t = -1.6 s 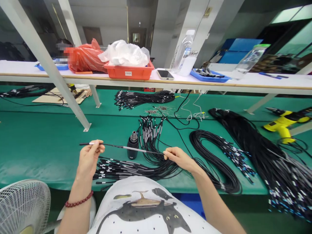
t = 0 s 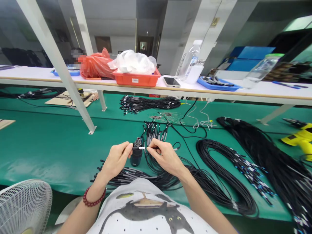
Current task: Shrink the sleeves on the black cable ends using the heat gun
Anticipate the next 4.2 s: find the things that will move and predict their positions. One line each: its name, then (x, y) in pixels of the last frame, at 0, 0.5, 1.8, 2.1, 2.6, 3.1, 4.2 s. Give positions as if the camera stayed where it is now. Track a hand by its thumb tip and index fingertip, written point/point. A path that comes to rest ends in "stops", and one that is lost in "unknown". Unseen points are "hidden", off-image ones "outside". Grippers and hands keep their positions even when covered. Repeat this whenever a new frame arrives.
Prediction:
black cable with grey and white sleeves: (145, 148) (143, 138) stops
left hand: (133, 145)/(131, 157) (134, 136)/(132, 144) (133, 136)/(132, 141) (134, 137)/(132, 138) (134, 135)/(131, 143) (135, 137)/(133, 139) (133, 136)/(131, 141)
right hand: (148, 147)/(151, 154) (144, 137)/(148, 142) (145, 138)/(144, 140) stops

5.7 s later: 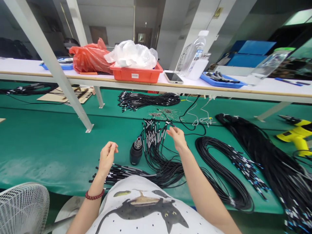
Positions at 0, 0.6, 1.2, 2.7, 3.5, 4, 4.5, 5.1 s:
black cable with grey and white sleeves: hidden hidden (140, 173) (156, 174) (156, 184) (159, 184) (159, 182) (163, 181)
left hand: (115, 144)/(117, 148) (127, 171)/(130, 170) (127, 172)/(129, 171) (120, 173)/(123, 176) (125, 181)/(123, 189) (127, 182)/(124, 190) (126, 182)/(124, 186) (120, 181)/(121, 186)
right hand: (169, 126)/(169, 124) (162, 164)/(159, 162) (148, 176)/(146, 176) (169, 173)/(167, 185) (167, 175)/(166, 185) (175, 169)/(170, 175) (180, 170)/(173, 172) (181, 182)/(183, 179)

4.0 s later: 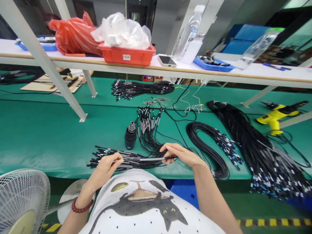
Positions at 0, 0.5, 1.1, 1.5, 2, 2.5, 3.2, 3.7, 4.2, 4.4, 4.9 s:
black cable with grey and white sleeves: (151, 159) (152, 158) (155, 156) (153, 155) (146, 157) (135, 162) (139, 167) (143, 165) (147, 163) (147, 163) (147, 159)
left hand: (122, 159)/(120, 166) (122, 160)/(120, 164) (116, 158)/(117, 163) (114, 158)/(115, 162) (113, 160)/(113, 162) (115, 165)/(116, 167) (120, 172)/(120, 181) (117, 169)/(115, 174) (112, 169)/(109, 173) (113, 169)/(108, 173) (106, 165)/(103, 170)
right hand: (165, 146)/(162, 152) (170, 146)/(165, 150) (171, 156)/(172, 154) (167, 153)/(170, 152) (155, 158)/(153, 156) (142, 162)/(141, 162) (147, 165)/(149, 168) (151, 165)/(148, 165) (156, 159)/(156, 160) (156, 158)/(156, 160) (156, 157)/(153, 145)

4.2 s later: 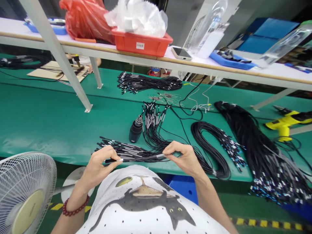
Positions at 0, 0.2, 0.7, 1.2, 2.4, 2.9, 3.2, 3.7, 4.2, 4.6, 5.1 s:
black cable with grey and white sleeves: (155, 157) (155, 157) (155, 153) (152, 153) (155, 154) (153, 154) (153, 154) (153, 154) (150, 152) (135, 160) (147, 144)
left hand: (121, 159)/(118, 163) (121, 159)/(117, 163) (115, 155)/(111, 160) (109, 153)/(104, 154) (109, 151)/(103, 160) (109, 151)/(103, 159) (109, 152)/(106, 157) (109, 153)/(106, 156) (110, 152)/(109, 162) (124, 154)/(124, 166) (132, 143)/(126, 152)
right hand: (164, 154)/(164, 155) (164, 152)/(165, 154) (164, 152)/(161, 140) (168, 155)/(165, 148) (169, 154)/(169, 153) (167, 154)/(166, 149) (167, 155)/(166, 148) (167, 155)/(167, 148) (167, 155)/(165, 147) (139, 166)/(132, 161) (150, 143)/(150, 148)

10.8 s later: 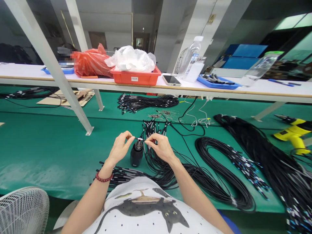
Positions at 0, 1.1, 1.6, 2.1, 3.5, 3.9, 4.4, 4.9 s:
black cable with grey and white sleeves: hidden hidden hidden (138, 175) (143, 185) (145, 185) (143, 185) (138, 185)
left hand: (134, 137)/(132, 142) (119, 163)/(122, 161) (121, 171)/(123, 170) (119, 175)/(121, 176) (127, 188)/(130, 188) (129, 187)/(131, 187) (125, 186)/(127, 189) (122, 193)/(126, 189)
right hand: (146, 141)/(147, 144) (164, 157)/(164, 155) (165, 170)/(164, 169) (161, 178)/(159, 176) (158, 183)/(157, 182) (161, 182)/(160, 182) (161, 185)/(159, 183) (159, 184)/(156, 184)

